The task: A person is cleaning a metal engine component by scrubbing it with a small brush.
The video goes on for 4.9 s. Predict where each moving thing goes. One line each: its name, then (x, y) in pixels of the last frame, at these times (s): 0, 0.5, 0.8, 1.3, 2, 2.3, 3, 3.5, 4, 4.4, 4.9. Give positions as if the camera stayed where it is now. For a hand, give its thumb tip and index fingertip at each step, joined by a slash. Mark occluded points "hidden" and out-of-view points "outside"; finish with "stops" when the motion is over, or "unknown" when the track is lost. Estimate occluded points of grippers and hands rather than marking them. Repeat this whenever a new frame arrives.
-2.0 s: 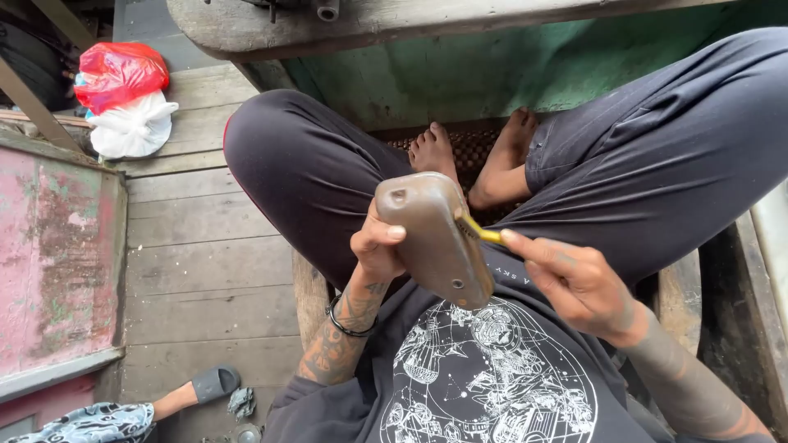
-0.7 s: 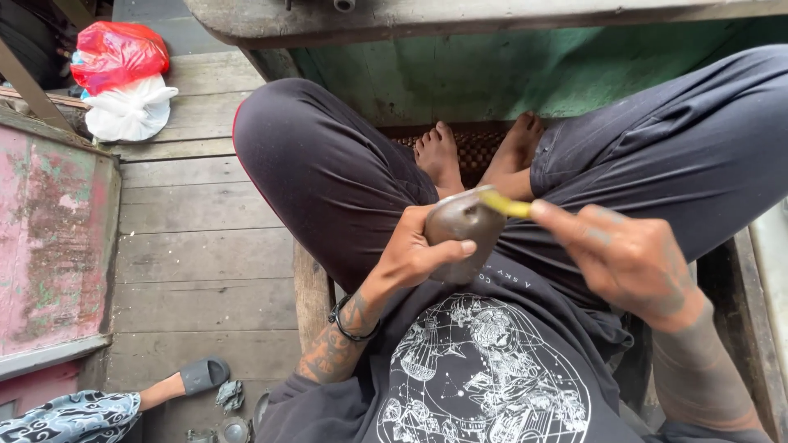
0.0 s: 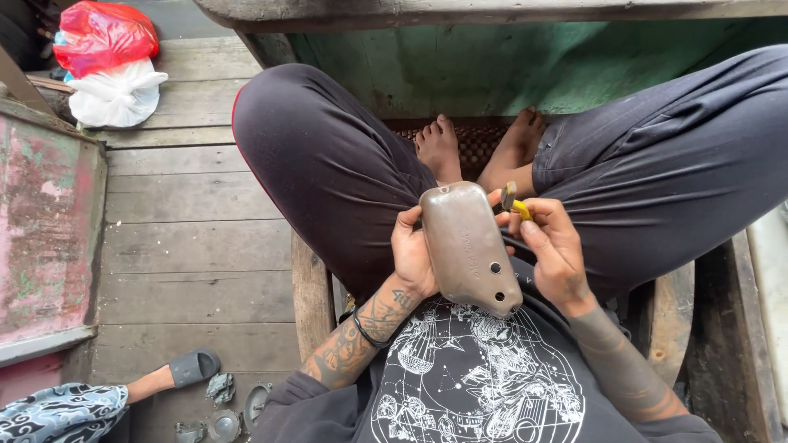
brownish metal engine cover: (468, 249) (457, 253) (442, 254) (448, 257) (450, 257) (449, 256) (444, 246) (441, 243) stops
small yellow-handled brush: (521, 209) (527, 225) (512, 219) (504, 239) (525, 213) (527, 211) (506, 248) (502, 271) (509, 276) (521, 249) (506, 255)
left hand: (419, 206)/(466, 196) (422, 205)/(479, 200) (416, 208)/(463, 203) (429, 211)/(466, 218) (423, 218)/(476, 217) (423, 212)/(481, 207) (410, 208)/(475, 200) (406, 208)/(471, 196) (398, 204)/(456, 188) (403, 205)/(462, 193) (402, 209)/(459, 195)
right hand: (527, 221)/(514, 208) (500, 228)/(538, 227) (480, 230)/(525, 219) (471, 259)/(509, 244) (486, 233)/(524, 224) (490, 221)/(532, 212) (470, 268)/(508, 251) (466, 295)/(508, 272) (472, 303)/(516, 274) (478, 271)/(531, 248) (462, 280)/(513, 254)

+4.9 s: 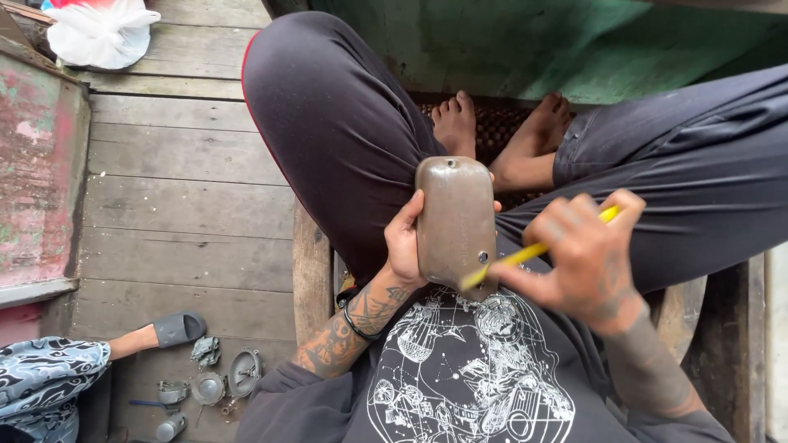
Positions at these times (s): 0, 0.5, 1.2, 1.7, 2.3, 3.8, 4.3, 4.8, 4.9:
brownish metal engine cover: (457, 225) (465, 231) (474, 236) (477, 239) (477, 247) stops
small yellow-handled brush: (532, 251) (534, 238) (551, 215) (534, 233) (550, 215) (536, 236) (558, 219) (559, 211) (532, 243)
left hand: (422, 191)/(484, 180) (433, 195)/(491, 191) (447, 204)/(493, 206) (447, 209)/(492, 212) (452, 212)/(498, 218) (441, 195)/(513, 200) (448, 198)/(504, 202) stops
right hand: (482, 273)/(538, 250) (483, 255)/(538, 234) (495, 230)/(553, 212) (479, 253)/(537, 230) (495, 226)/(557, 220) (476, 256)/(549, 240) (501, 236)/(565, 221) (508, 228)/(567, 214) (476, 263)/(550, 248)

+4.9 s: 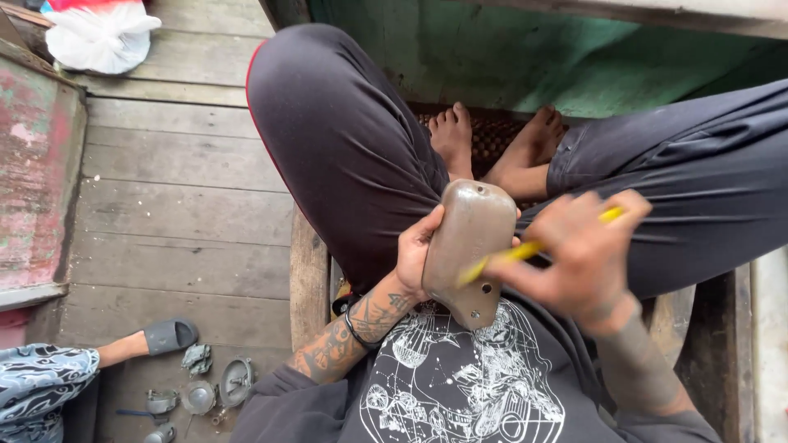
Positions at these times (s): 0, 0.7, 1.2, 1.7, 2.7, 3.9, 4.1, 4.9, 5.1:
brownish metal engine cover: (469, 251) (473, 251) (478, 228) (477, 238) stops
small yellow-handled brush: (529, 249) (534, 241) (524, 260) (524, 254) (553, 212) (525, 246) (515, 257) (513, 256) (544, 222)
left hand: (443, 205)/(505, 210) (450, 205)/(500, 211) (456, 183)/(497, 198) (456, 195)/(492, 205) (475, 198)/(497, 209) (483, 205)/(503, 215) (470, 208)/(487, 217) (473, 207)/(492, 216) (476, 206)/(496, 216)
right hand: (474, 269)/(547, 254) (482, 258)/(546, 239) (477, 278)/(541, 256) (477, 274)/(542, 250) (507, 221)/(570, 212) (485, 258)/(538, 243) (473, 271)/(524, 252) (475, 272)/(523, 252) (503, 233)/(561, 224)

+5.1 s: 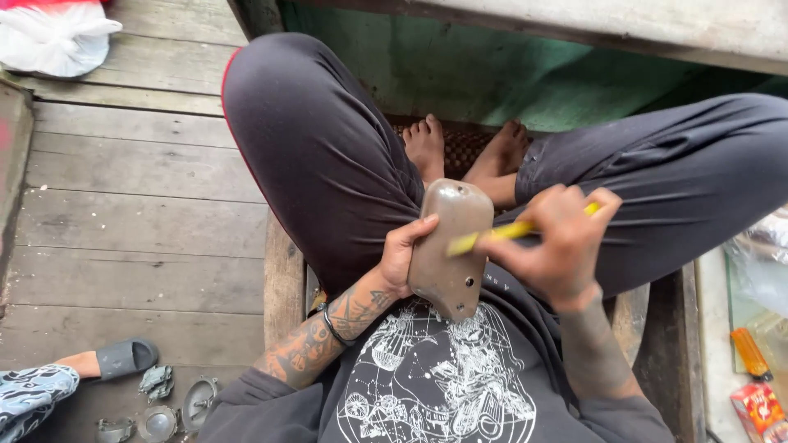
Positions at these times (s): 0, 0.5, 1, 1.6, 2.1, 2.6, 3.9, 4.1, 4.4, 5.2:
small yellow-handled brush: (512, 230) (529, 227) (506, 246) (510, 238) (482, 262) (503, 243) (516, 214) (493, 235) (515, 228) (516, 238)
left hand: (449, 216)/(468, 225) (444, 226)/(464, 232) (451, 228)/(471, 234) (449, 221)/(474, 227) (432, 212)/(461, 213) (419, 204)/(478, 213) (418, 199)/(467, 211) (419, 200)/(471, 221) (424, 199)/(459, 214) (429, 217)/(477, 215)
right hand: (475, 241)/(527, 232) (490, 237)/(537, 229) (472, 256)/(515, 243) (473, 248)/(519, 237) (446, 277)/(491, 260) (457, 261)/(521, 242) (474, 221)/(535, 219) (450, 255)/(508, 231) (477, 238)/(525, 229) (477, 255)/(531, 236)

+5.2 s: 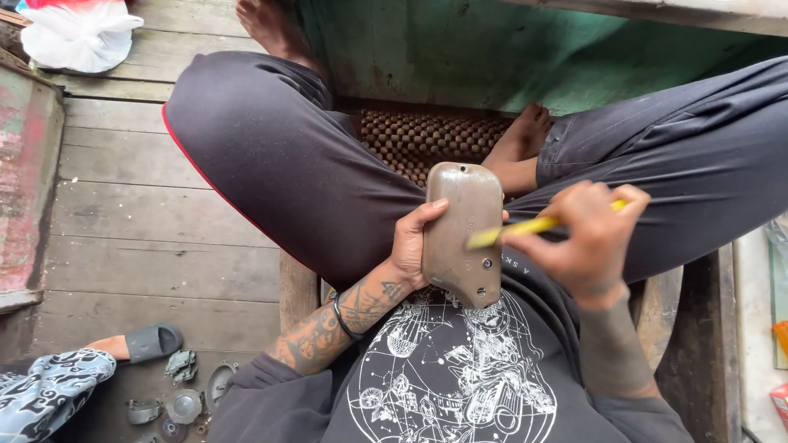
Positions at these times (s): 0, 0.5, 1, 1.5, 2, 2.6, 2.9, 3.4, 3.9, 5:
brownish metal engine cover: (463, 234) (461, 233) (467, 238) (465, 236) (463, 234) (467, 238) (469, 241) (468, 239) (471, 242) (474, 246)
small yellow-handled brush: (537, 224) (514, 246) (511, 258) (520, 249) (524, 243) (512, 253) (513, 259) (535, 228) (545, 217) (548, 205)
left hand: (445, 202)/(495, 200) (441, 202)/(494, 199) (451, 205)/(500, 208) (447, 204)/(497, 209) (446, 201)/(494, 204) (465, 202)/(488, 208) (454, 210)/(500, 217) (454, 208)/(496, 217) (445, 198)/(489, 213) (450, 199)/(493, 216)
right hand: (495, 241)/(553, 222) (474, 268)/(531, 242) (469, 280)/(531, 258) (474, 267)/(536, 247) (480, 261)/(538, 239) (474, 266)/(524, 250) (471, 282)/(528, 259) (485, 242)/(554, 231) (503, 227)/(563, 215) (504, 215)/(566, 209)

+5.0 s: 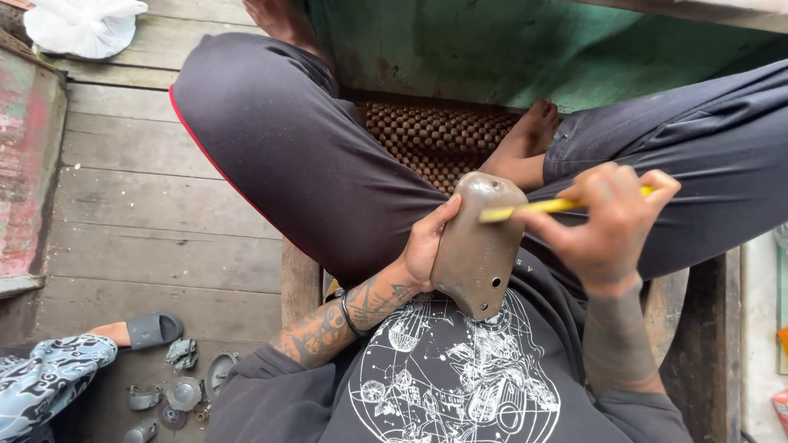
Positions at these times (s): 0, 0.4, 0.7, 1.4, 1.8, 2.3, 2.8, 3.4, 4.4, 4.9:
brownish metal engine cover: (479, 244) (479, 243) (475, 234) (471, 217) (467, 208) stops
small yellow-handled brush: (557, 204) (520, 241) (546, 218) (585, 189) (570, 203) (565, 198) (571, 199) (560, 201) (569, 215) (569, 207)
left hand: (457, 196)/(500, 213) (457, 197)/(506, 218) (457, 216)/(494, 227) (453, 241)/(485, 216) (466, 252)/(482, 212) (476, 251)/(481, 207) (478, 246)/(481, 201) (477, 247)/(480, 199) (483, 252)/(486, 201) (480, 251)/(484, 205)
right hand: (512, 213)/(575, 208) (482, 251)/(548, 231) (505, 236)/(560, 215) (540, 199)/(602, 188) (525, 213)/(584, 202) (527, 208)/(582, 203) (530, 208)/(587, 199) (529, 207)/(569, 203) (536, 219)/(587, 224) (535, 213)/(584, 206)

